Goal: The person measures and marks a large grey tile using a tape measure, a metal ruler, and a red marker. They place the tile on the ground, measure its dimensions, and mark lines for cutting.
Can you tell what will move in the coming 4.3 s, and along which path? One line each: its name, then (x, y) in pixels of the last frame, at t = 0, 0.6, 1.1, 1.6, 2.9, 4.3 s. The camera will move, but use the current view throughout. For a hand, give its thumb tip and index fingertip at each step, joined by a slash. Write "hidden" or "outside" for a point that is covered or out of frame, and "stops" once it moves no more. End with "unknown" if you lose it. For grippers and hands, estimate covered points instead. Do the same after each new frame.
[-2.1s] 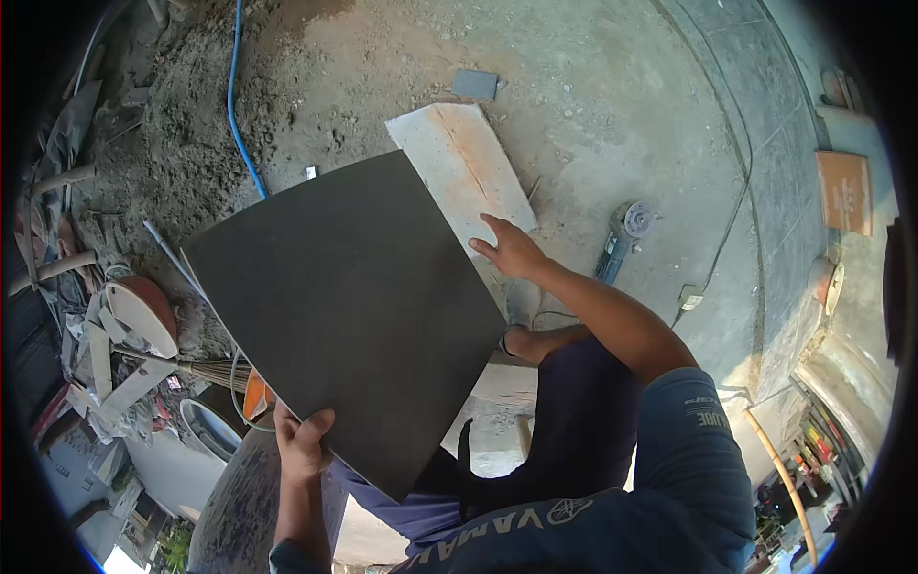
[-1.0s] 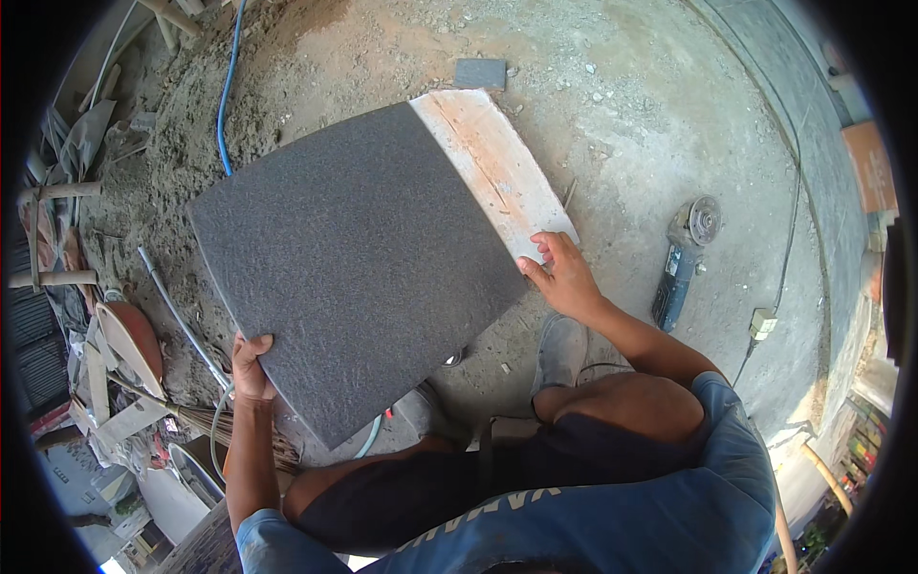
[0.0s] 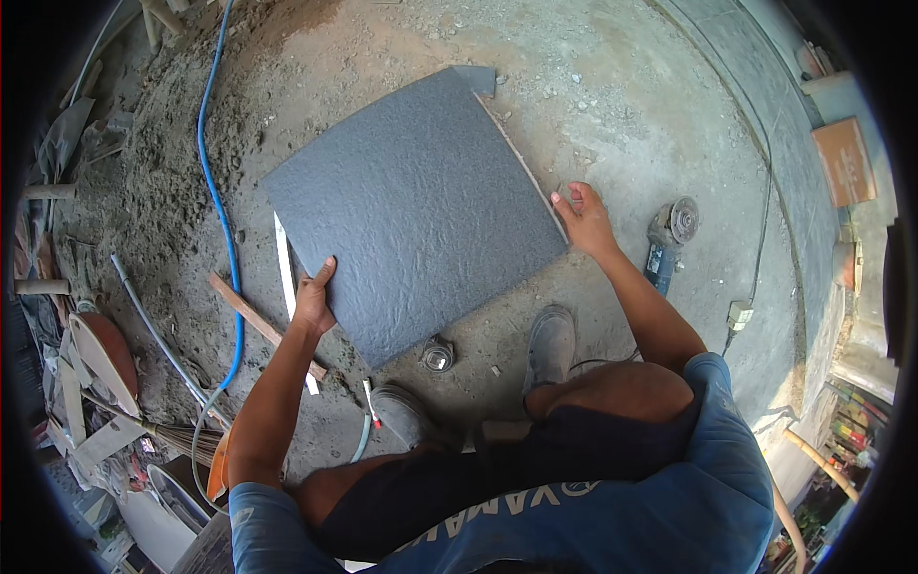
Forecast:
large grey square tile: (413, 212) (457, 161) (443, 196) (443, 204) (444, 213) (444, 213)
left hand: (334, 257)/(336, 254) (376, 161)/(371, 173) (363, 226)/(361, 226) (372, 249)/(367, 250) (406, 293)/(399, 265) (342, 322)/(333, 287)
right hand: (554, 194)/(571, 186) (582, 115)/(585, 137) (559, 159)/(568, 175) (551, 192)/(571, 183) (529, 343)/(510, 315) (522, 351)/(500, 322)

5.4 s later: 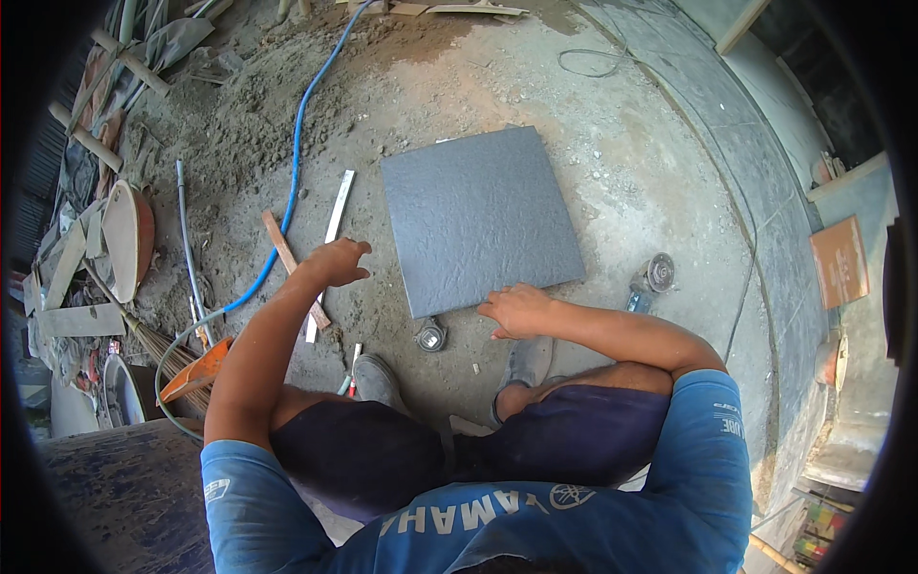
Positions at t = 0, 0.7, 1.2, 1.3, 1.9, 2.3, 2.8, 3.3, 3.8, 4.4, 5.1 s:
white marker with red cap: (354, 370) (354, 370) (354, 370) (354, 370) (354, 370) (354, 370) (354, 370) (354, 370) (354, 370) (354, 370) (333, 286)
left hand: (364, 277)/(365, 251) (389, 270)/(369, 251) (416, 246)/(392, 243) (418, 246)/(394, 243) (418, 245)/(391, 243) (418, 245)/(390, 242) (417, 247)/(389, 243) (411, 256)/(390, 255) (380, 256)/(370, 262) (332, 349)/(325, 343) (347, 288)/(344, 288)
right hand: (495, 337)/(488, 313) (529, 264)/(540, 233) (547, 253)/(577, 241) (549, 254)/(580, 241) (548, 256)/(579, 241) (550, 256)/(579, 241) (554, 261)/(579, 248) (556, 262)/(577, 247) (582, 250)/(594, 235) (548, 273)/(549, 253) (532, 295)/(534, 279)

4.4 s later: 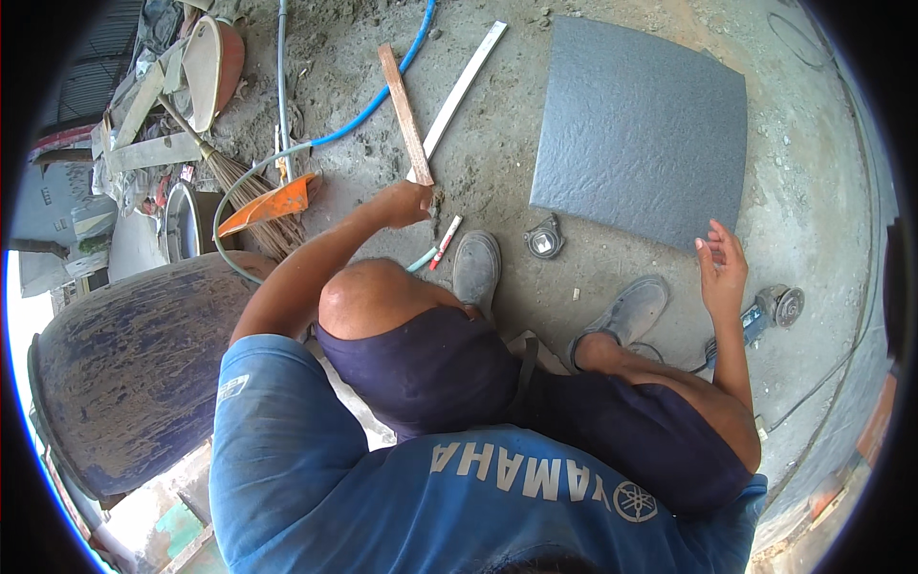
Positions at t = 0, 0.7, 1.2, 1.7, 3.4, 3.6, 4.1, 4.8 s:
white marker with red cap: (446, 243) (447, 151) (650, 195) (658, 173) (668, 174) (664, 172) stops
long grey straightedge strip with brown back: (407, 122) (407, 122) (407, 122) (407, 122) (372, 78) (381, 75) (383, 71) (336, 87)
left hand: (427, 215)/(421, 206) (469, 157)/(465, 156) (641, 210)/(625, 185) (467, 155)/(448, 149) (391, 80)/(375, 79) (404, 75)/(380, 80) (409, 75)/(385, 80) (346, 78)/(327, 70)
right hand: (701, 243)/(711, 221) (676, 258)/(683, 241) (662, 189)/(668, 212) (688, 180)/(697, 200) (697, 174)/(703, 193) stops

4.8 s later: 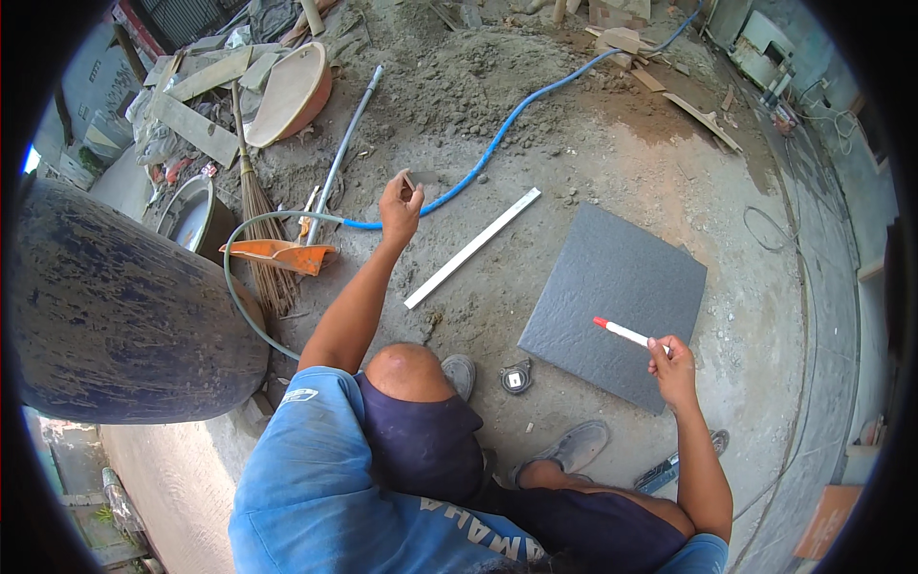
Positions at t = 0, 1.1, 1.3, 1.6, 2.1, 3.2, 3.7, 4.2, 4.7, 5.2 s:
white marker with red cap: (631, 336) (667, 364) (664, 341) (650, 359) (620, 365) (625, 386) (615, 404) (628, 401) (658, 399) (634, 410)
long grey straightedge strip with brown back: (409, 187) (544, 261) (548, 280) (626, 335) (629, 324) (624, 344) (633, 354) stops
tape measure: (515, 379) (515, 379) (515, 379) (515, 379) (515, 379) (514, 376) (584, 411) (568, 406) (557, 401) (559, 391)
left hand: (423, 186)/(411, 169) (521, 121)/(571, 160) (568, 155)/(594, 198) (677, 222)/(676, 266) (625, 179)/(643, 205) (503, 395)/(523, 366) (567, 430)/(591, 385) (588, 405)/(585, 405) (587, 388)/(578, 400) (587, 374)/(579, 388)
right hand: (651, 339)/(652, 354) (673, 328)/(661, 336) (656, 320)/(648, 328) (630, 344)/(626, 330) (596, 353)/(606, 354) (611, 397)/(630, 382) (597, 387)/(601, 389) (606, 379)/(613, 383) (642, 372)/(648, 381) (608, 419)/(633, 407)

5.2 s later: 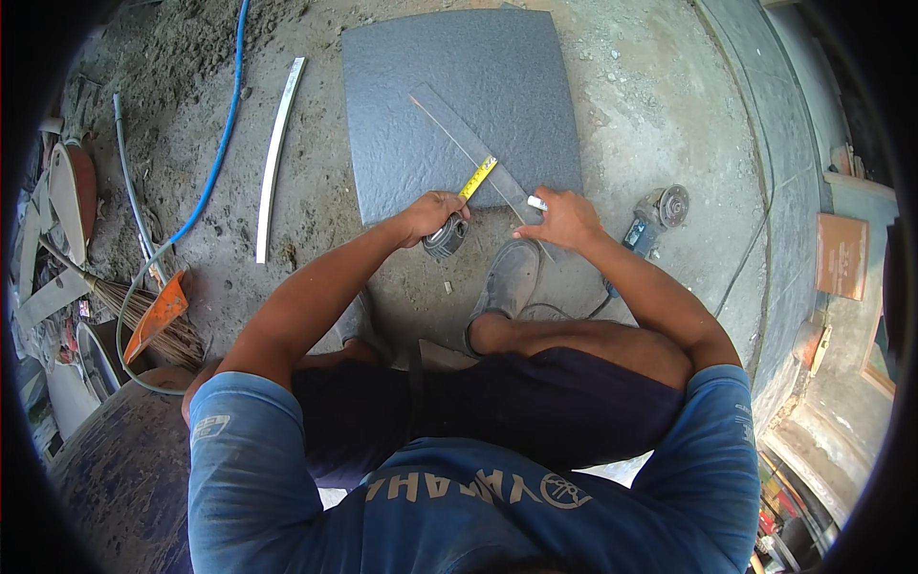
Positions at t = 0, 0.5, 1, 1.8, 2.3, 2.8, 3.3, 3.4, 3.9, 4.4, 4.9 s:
tape measure: (445, 237) (437, 223) (432, 216) (431, 218) (431, 218) (445, 185) (522, 181) (529, 177) (427, 295) (317, 276) hidden
left hand: (464, 200)/(466, 219) (463, 188)/(462, 211) (456, 183)/(454, 209) (455, 187)/(451, 207) (448, 186)/(446, 209) (455, 139)/(458, 161) (499, 117)/(493, 63) (506, 104)/(499, 62) (441, 298)/(427, 280) (343, 282)/(331, 260) (307, 319)/(296, 300)
right hand: (520, 235)/(543, 204) (527, 228)/(539, 207) (526, 226)/(539, 207) (525, 226)/(539, 208) (520, 229)/(530, 205) (518, 219)/(524, 198) (511, 210)/(518, 188) (511, 209)/(518, 188) (515, 217)/(520, 187) (516, 220)/(524, 189) (526, 224)/(530, 192)

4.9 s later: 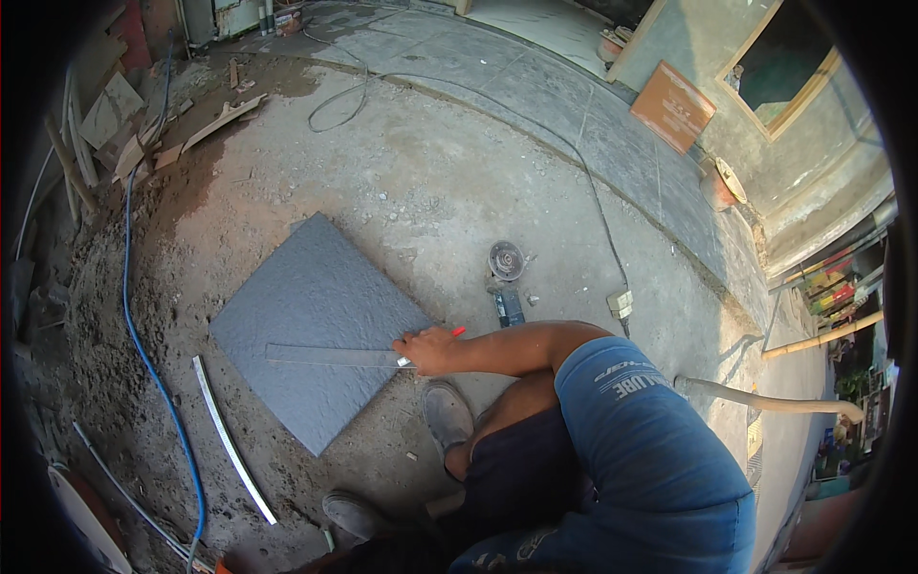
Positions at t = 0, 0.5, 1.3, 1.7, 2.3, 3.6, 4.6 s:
white marker with red cap: (427, 349) (429, 344) (417, 339) (419, 332) (395, 355) (403, 342) (411, 342)
long grey straightedge strip with brown back: (346, 357) (347, 355) (347, 348) (343, 345) (323, 409) (329, 387) (195, 428)
left hand: (341, 544)/(323, 535) (351, 533)/(333, 525) (269, 479)/(253, 461) (287, 413)/(273, 385) (320, 438)/(299, 404) (291, 439)/(273, 426) (208, 471)/(197, 474)
right hand: (421, 373)/(405, 350) (424, 366)/(410, 348) (417, 359)/(409, 341) (410, 350)/(406, 333) (388, 383)/(378, 365) (391, 368)/(377, 341) (397, 364)/(392, 340)

